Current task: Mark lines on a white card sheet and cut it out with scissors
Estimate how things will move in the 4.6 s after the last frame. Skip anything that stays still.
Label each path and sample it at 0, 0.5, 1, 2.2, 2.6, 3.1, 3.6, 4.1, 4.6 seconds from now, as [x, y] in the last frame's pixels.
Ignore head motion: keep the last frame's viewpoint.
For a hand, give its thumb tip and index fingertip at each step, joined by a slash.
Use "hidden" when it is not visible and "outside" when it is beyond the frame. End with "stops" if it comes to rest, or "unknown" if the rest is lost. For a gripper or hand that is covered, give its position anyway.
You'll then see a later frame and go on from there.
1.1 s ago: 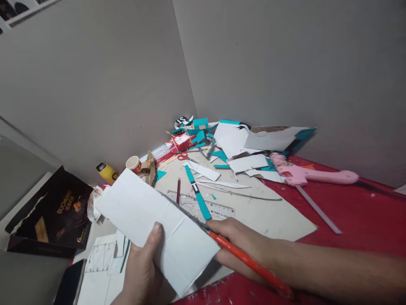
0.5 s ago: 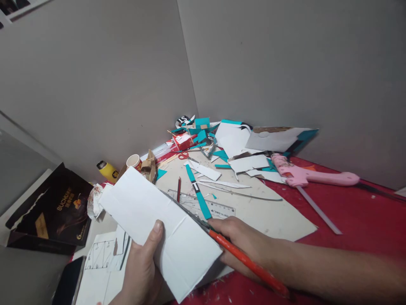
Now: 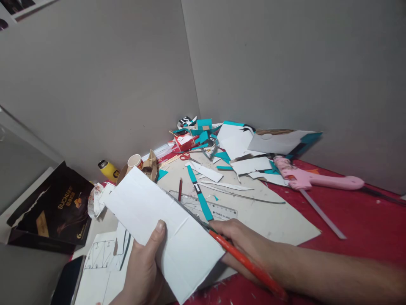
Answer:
white card sheet: [163, 232] [163, 230] [164, 230] [163, 229] [162, 229] [168, 232] [175, 233] stops
right hand: [213, 257]/[216, 255] [210, 255]/[209, 252] [212, 254]/[212, 252] [206, 241]/[214, 248] [213, 249]/[216, 251] [207, 247]/[209, 251] [208, 252]/[210, 254] [207, 251]/[210, 256] [207, 249]/[207, 252]

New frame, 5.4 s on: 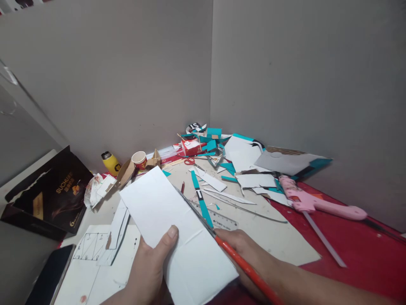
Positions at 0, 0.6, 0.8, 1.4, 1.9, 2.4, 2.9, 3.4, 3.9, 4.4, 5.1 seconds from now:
white card sheet: [177, 235] [160, 221] [155, 213] [169, 217] [148, 196] [129, 189] [123, 187] [109, 184] [114, 185] [119, 186] [119, 186]
large scissors with orange and green handles: [218, 239] [222, 215] [229, 213] [242, 224] [244, 212] [223, 234] [219, 233] [218, 243] [220, 246] stops
left hand: [173, 223]/[160, 209] [163, 214]/[155, 202] [162, 209]/[152, 198] [179, 227]/[180, 216] [177, 223]/[180, 226] [164, 212]/[164, 214] [155, 208]/[154, 206] [148, 208]/[146, 204] [149, 208]/[148, 206] [150, 211]/[149, 208] [149, 211]/[150, 208]
right hand: [207, 258]/[206, 259] [213, 221]/[224, 242] [214, 228]/[222, 242] [216, 237]/[226, 248] [219, 225]/[223, 233] [211, 246]/[231, 251] [216, 247]/[229, 253] [216, 264]/[222, 263] [223, 265]/[229, 268] [217, 260]/[232, 267] [217, 259]/[233, 269]

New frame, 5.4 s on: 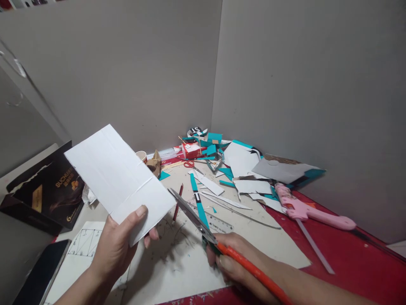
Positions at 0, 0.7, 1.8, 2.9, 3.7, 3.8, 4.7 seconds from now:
white card sheet: [121, 181] [122, 182] [123, 185] [126, 186] [128, 187] [130, 188] [135, 191]
left hand: [149, 208]/[150, 208] [151, 209]/[152, 209] [152, 208]/[153, 213] [153, 208]/[155, 217] [154, 210]/[155, 213] [156, 210]/[156, 214] [160, 214]/[163, 222]
right hand: [221, 259]/[224, 269] [214, 259]/[226, 268] [206, 257]/[221, 267] [207, 251]/[221, 266] [209, 255]/[220, 263] [209, 255]/[219, 264] [207, 250]/[214, 264]

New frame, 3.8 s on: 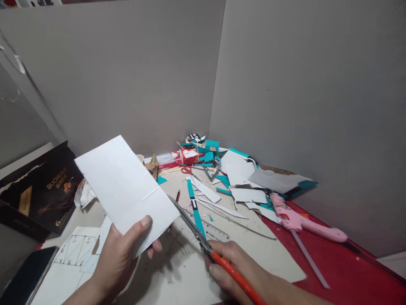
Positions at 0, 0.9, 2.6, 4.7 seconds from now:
white card sheet: [127, 192] [132, 196] [140, 190] [187, 227]
large scissors with orange and green handles: [213, 253] [212, 253] [217, 222] [230, 231]
left hand: [153, 217]/[153, 221] [157, 221]/[160, 230] [157, 212]/[159, 213] [162, 219]/[167, 237]
right hand: [206, 267]/[216, 277] [205, 261]/[211, 277] [205, 232]/[211, 238] [208, 240]/[209, 250]

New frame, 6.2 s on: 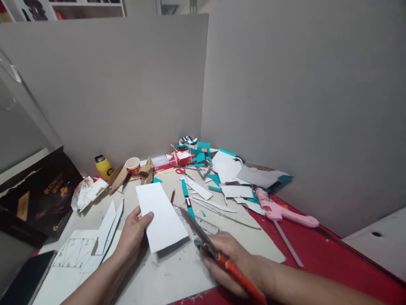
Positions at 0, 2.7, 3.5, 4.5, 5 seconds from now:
white card sheet: [161, 215] [168, 213] [173, 214] [184, 200] [163, 205]
large scissors with orange and green handles: hidden hidden [208, 205] [242, 189] [230, 221]
left hand: [157, 213]/[156, 206] [162, 219]/[159, 221] [158, 214]/[154, 201] [144, 196]/[149, 197] [172, 222]/[176, 227]

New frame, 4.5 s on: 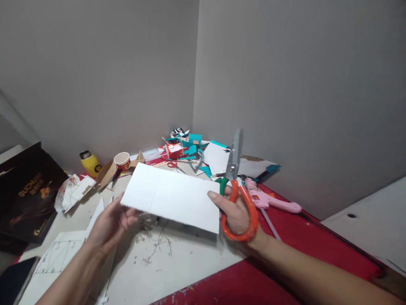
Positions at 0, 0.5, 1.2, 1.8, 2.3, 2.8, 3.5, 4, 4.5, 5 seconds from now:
white card sheet: [174, 196] [152, 202] [159, 210] [109, 190] [113, 193] [129, 202] [131, 206] [129, 205] [132, 207] [135, 209]
large scissors with orange and green handles: [232, 181] [220, 215] [219, 229] [200, 223] [194, 235] [195, 235] [196, 238] stops
left hand: [132, 195]/[137, 195] [161, 219]/[166, 224] [173, 238]/[182, 226] [130, 206]/[129, 188] [132, 207]/[129, 189] [143, 212]/[136, 198] [146, 215]/[147, 208] [148, 217]/[149, 210] [145, 216]/[146, 208] [144, 216]/[145, 208]
right hand: [206, 191]/[209, 199] [194, 223]/[198, 229] [193, 237]/[197, 238] [194, 235]/[192, 238] [196, 253]/[191, 250] [195, 248]/[198, 257] [192, 247]/[203, 256] [191, 247]/[201, 258] [190, 247]/[192, 262] [187, 246]/[179, 260]

